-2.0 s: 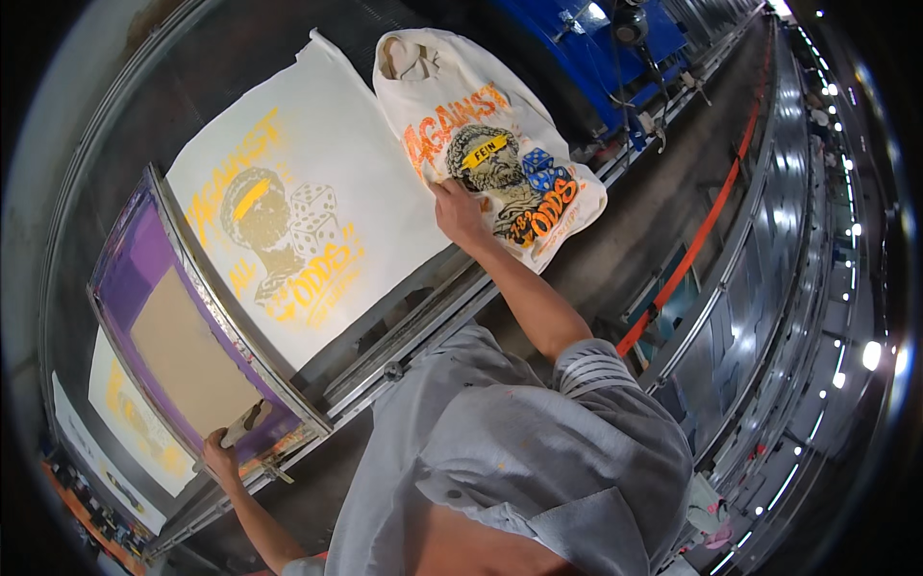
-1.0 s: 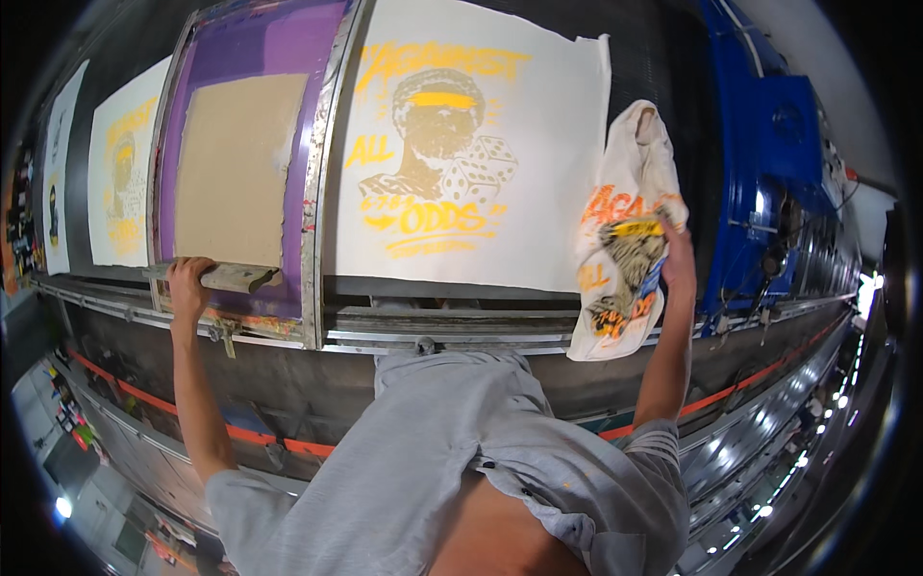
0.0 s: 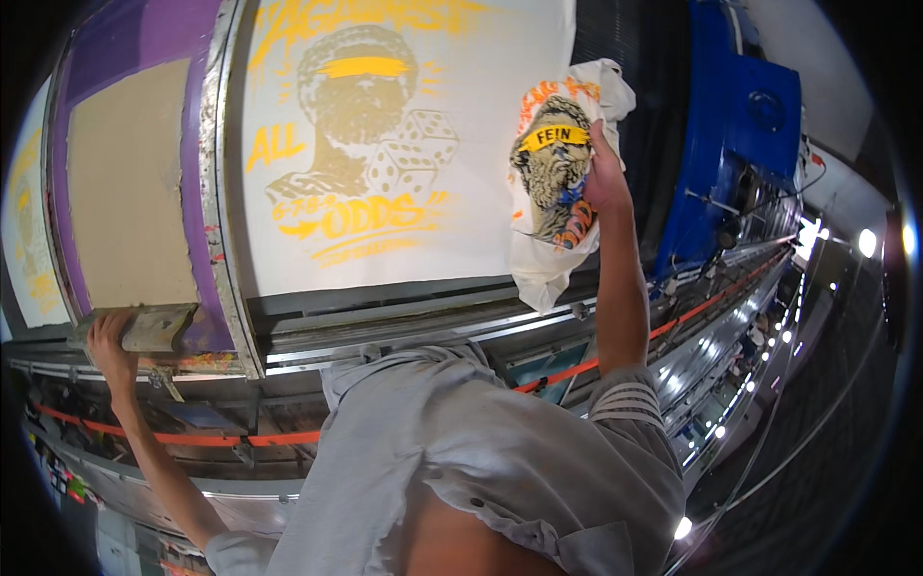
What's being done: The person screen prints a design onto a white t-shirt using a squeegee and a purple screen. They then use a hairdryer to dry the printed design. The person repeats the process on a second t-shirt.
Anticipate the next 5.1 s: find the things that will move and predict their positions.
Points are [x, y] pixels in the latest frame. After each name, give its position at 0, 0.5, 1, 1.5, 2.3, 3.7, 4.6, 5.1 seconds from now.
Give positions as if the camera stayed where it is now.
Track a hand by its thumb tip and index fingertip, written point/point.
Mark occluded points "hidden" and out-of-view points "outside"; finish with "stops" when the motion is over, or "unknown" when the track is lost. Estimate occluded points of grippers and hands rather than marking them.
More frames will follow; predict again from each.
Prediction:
cream hoodie with colorful print: [560, 173] [562, 178] [552, 177] [529, 167] [537, 166] [543, 173] [545, 183] [547, 183]
right hand: [593, 120]/[558, 115] [583, 138]/[569, 122] [569, 108]/[554, 101] [560, 118]/[525, 109] [560, 117]/[524, 107] [521, 171]/[523, 147] [567, 141]/[556, 138] [570, 135]/[563, 136]

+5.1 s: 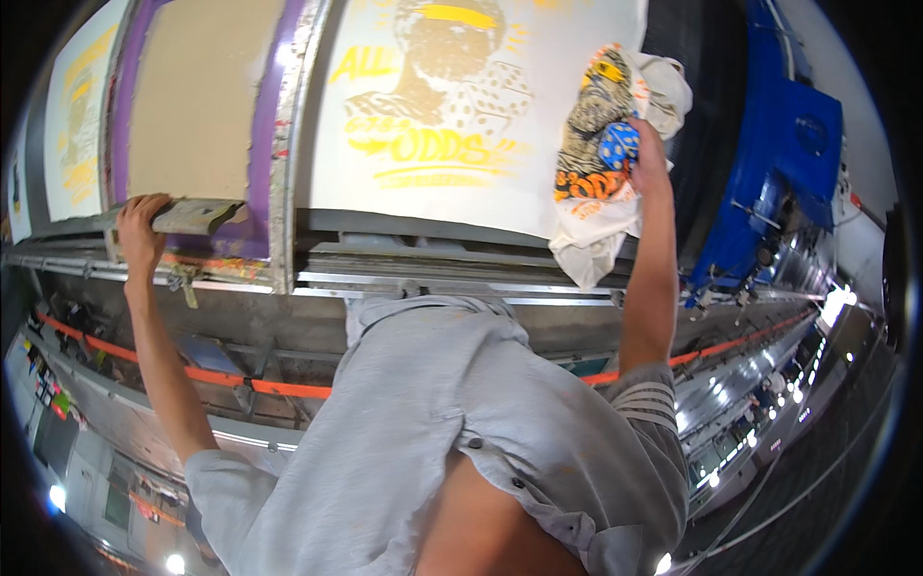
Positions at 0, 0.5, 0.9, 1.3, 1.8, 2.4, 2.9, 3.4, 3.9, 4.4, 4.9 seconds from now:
cream hoodie with colorful print: [607, 153] [605, 151] [610, 152] [679, 175] [666, 159] [694, 187] stops
purple printing screen with metal frame: [202, 108] [202, 108] [202, 108] [202, 108] [202, 108] [202, 108] [202, 108] [200, 82] [208, 62] [456, 45] [463, 92]
ink-stained squeegee: [180, 216] [179, 216] [183, 217] [178, 223] [176, 228] [178, 225] [179, 213] [186, 208] [196, 201] [416, 192] [446, 210]
left hand: [151, 228]/[162, 198] [149, 227]/[161, 199] [150, 228]/[161, 199] [155, 232]/[162, 203] [161, 234]/[164, 208] [156, 237]/[164, 209] [152, 232]/[161, 205] [144, 222]/[155, 200] [151, 222]/[161, 197] [365, 208]/[372, 186] [405, 211]/[419, 197]
right hand: [631, 118]/[624, 118] [630, 119]/[622, 120] [636, 121]/[627, 120] [744, 194]/[759, 196] [660, 182]/[680, 167] [723, 221]/[730, 212] [358, 117]/[377, 103] [293, 92]/[323, 85] [301, 65]/[332, 48] [579, 70]/[605, 62] [588, 103]/[613, 95]

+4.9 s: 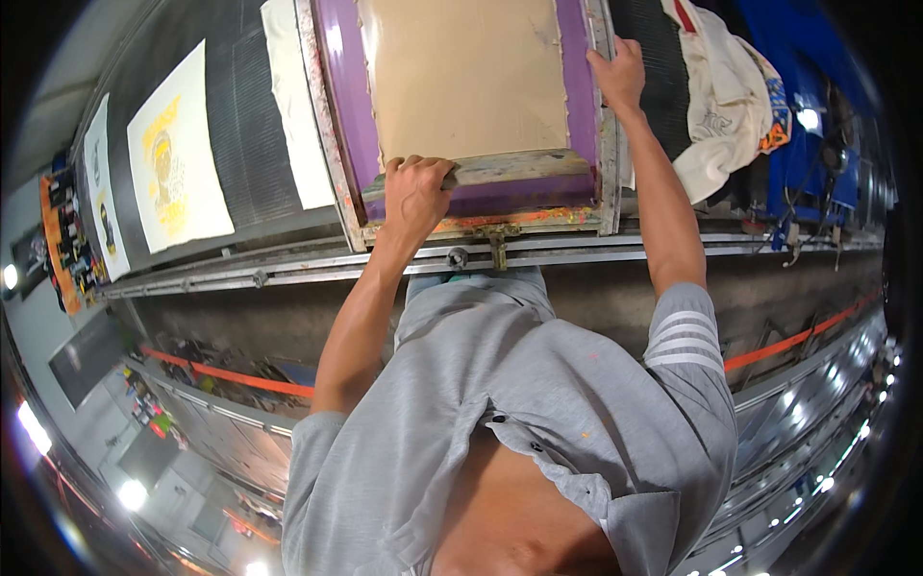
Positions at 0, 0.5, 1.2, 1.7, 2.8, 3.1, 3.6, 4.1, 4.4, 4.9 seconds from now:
purple printing screen with metal frame: [464, 72] [455, 87] [439, 68] [439, 68] [439, 68] [439, 68] [448, 80] [449, 71] [450, 78] [437, 77]
ink-stained squeegee: [479, 173] [465, 169] [449, 84] [447, 11] [441, 28] [456, 158] [454, 170] outside [431, 21] [450, 185]
left hand: [442, 181]/[451, 166] [434, 176]/[443, 172] [414, 88]/[426, 81] [373, 24]/[383, 18] [367, 44]/[382, 32] [388, 168]/[396, 155] [445, 166]/[452, 162] outside [420, 19]/[426, 10] [450, 197]/[447, 170]
right hand: [588, 50]/[611, 37] [579, 54]/[599, 43] [534, 76]/[532, 68] [526, 12]/outside [526, 26]/[514, 10] [543, 161]/[526, 138] [575, 98]/[602, 82] [586, 114]/[605, 94] [584, 101]/[597, 86] [588, 67]/[602, 60]

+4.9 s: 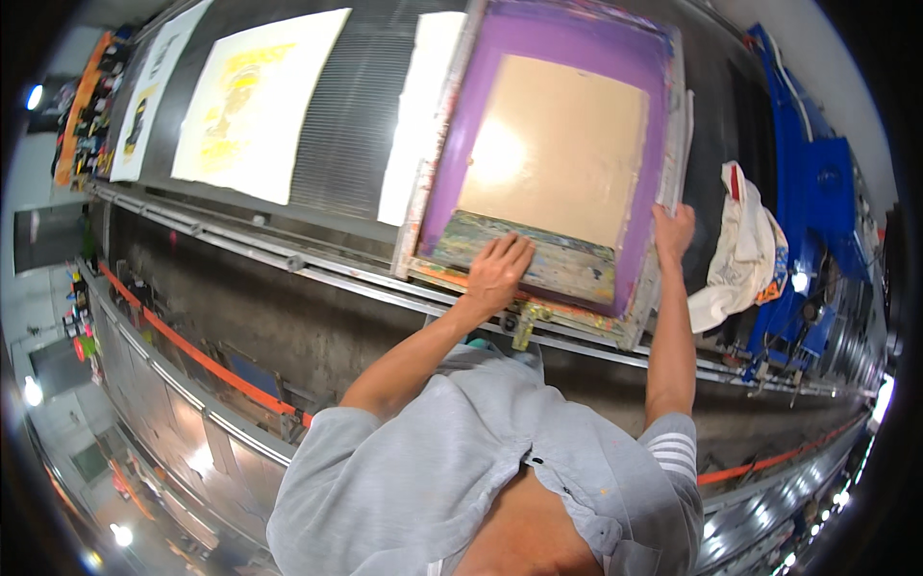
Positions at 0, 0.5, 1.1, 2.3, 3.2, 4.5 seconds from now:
purple printing screen with metal frame: [548, 166] [500, 130] [272, 98] [256, 101] [260, 100] [311, 88]
ink-stained squeegee: [525, 259] [446, 236] [258, 191] [247, 183] [240, 179] [218, 214]
left hand: [519, 269]/[529, 247] [434, 244]/[448, 224] [222, 203]/[238, 182] [213, 187]/[226, 173] [211, 176]/[219, 168] [208, 177]/[212, 172]
right hand: [655, 206]/[666, 204] [645, 198]/[669, 200] [335, 125]/[352, 118] [312, 139]/[329, 132] [301, 137]/[320, 129] [359, 137]/[364, 144]

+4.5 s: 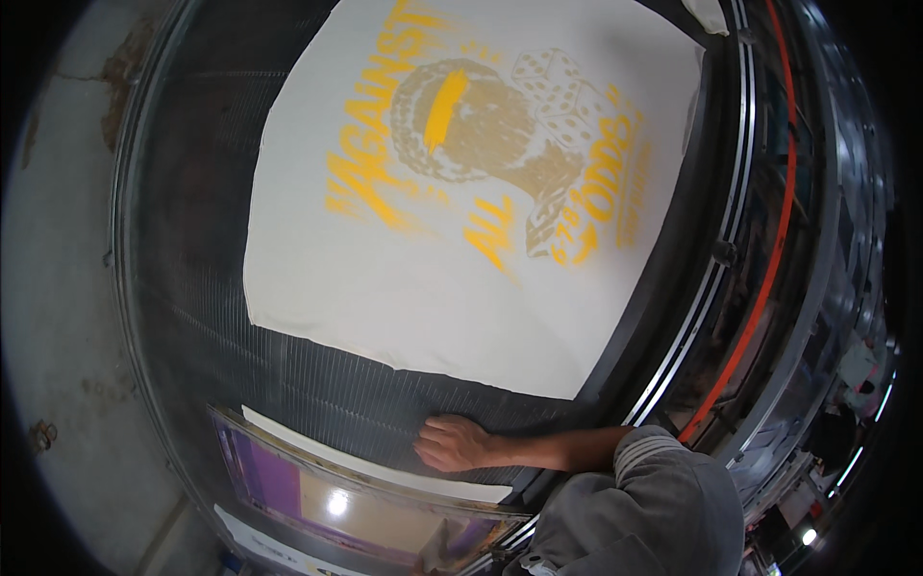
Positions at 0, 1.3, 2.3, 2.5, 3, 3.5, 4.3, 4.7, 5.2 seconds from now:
ink-stained squeegee: [469, 539] [445, 541] [356, 514] [428, 540] [307, 498] [432, 546] [392, 530] [366, 527] [360, 520]
left hand: [431, 548]/[425, 543] [447, 550]/[437, 545] [359, 531]/[352, 524] [422, 551]/[412, 544] [311, 518]/[306, 510] [424, 555]/[414, 548] [391, 545]/[380, 536] [362, 543]/[356, 533] [359, 536]/[350, 527]
right hand: [422, 451]/[431, 448] [383, 464]/[366, 449] [363, 498]/[357, 496] [435, 527]/[434, 526] [308, 480]/[297, 474] [443, 533]/[436, 534] [401, 517]/[396, 518] [368, 510]/[364, 508] [365, 503]/[358, 502]

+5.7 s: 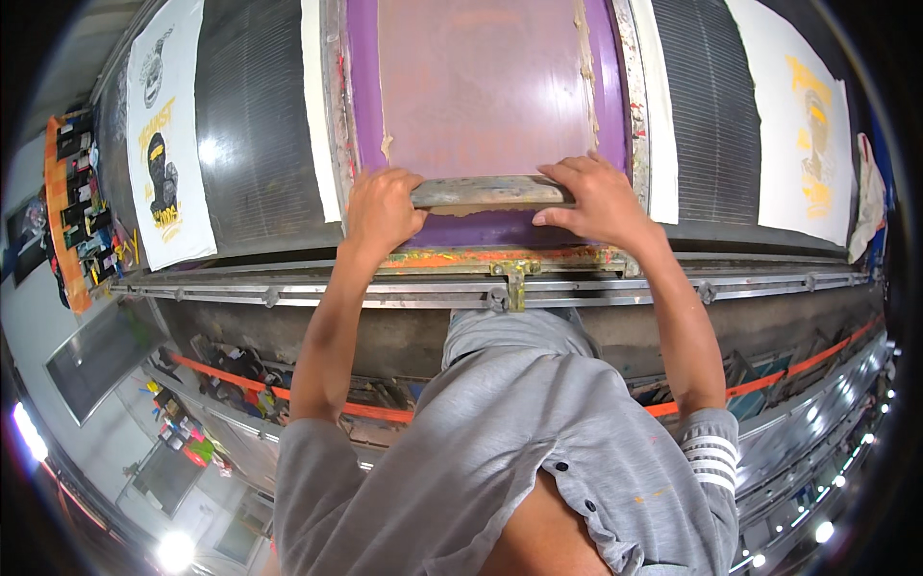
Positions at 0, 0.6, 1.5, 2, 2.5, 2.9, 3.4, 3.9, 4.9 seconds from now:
purple printing screen with metal frame: [487, 94] [488, 103] [526, 76] [505, 68] [474, 54] [456, 22] [451, 31] [453, 23] [245, 123]
ink-stained squeegee: [487, 193] [487, 206] hidden hidden hidden hidden outside [491, 212] [245, 232]
left hand: [406, 203]/[419, 182] [446, 214]/[466, 187] [140, 100]/[166, 68] unknown
right hand: [557, 201]/[559, 169] [630, 136]/[656, 119] [739, 127]/[747, 102] [774, 89]/[782, 46] [759, 81]/[765, 32] [747, 92]/[751, 55] [728, 87]/[730, 53] [721, 64]/[718, 39] [305, 167]/[328, 153]

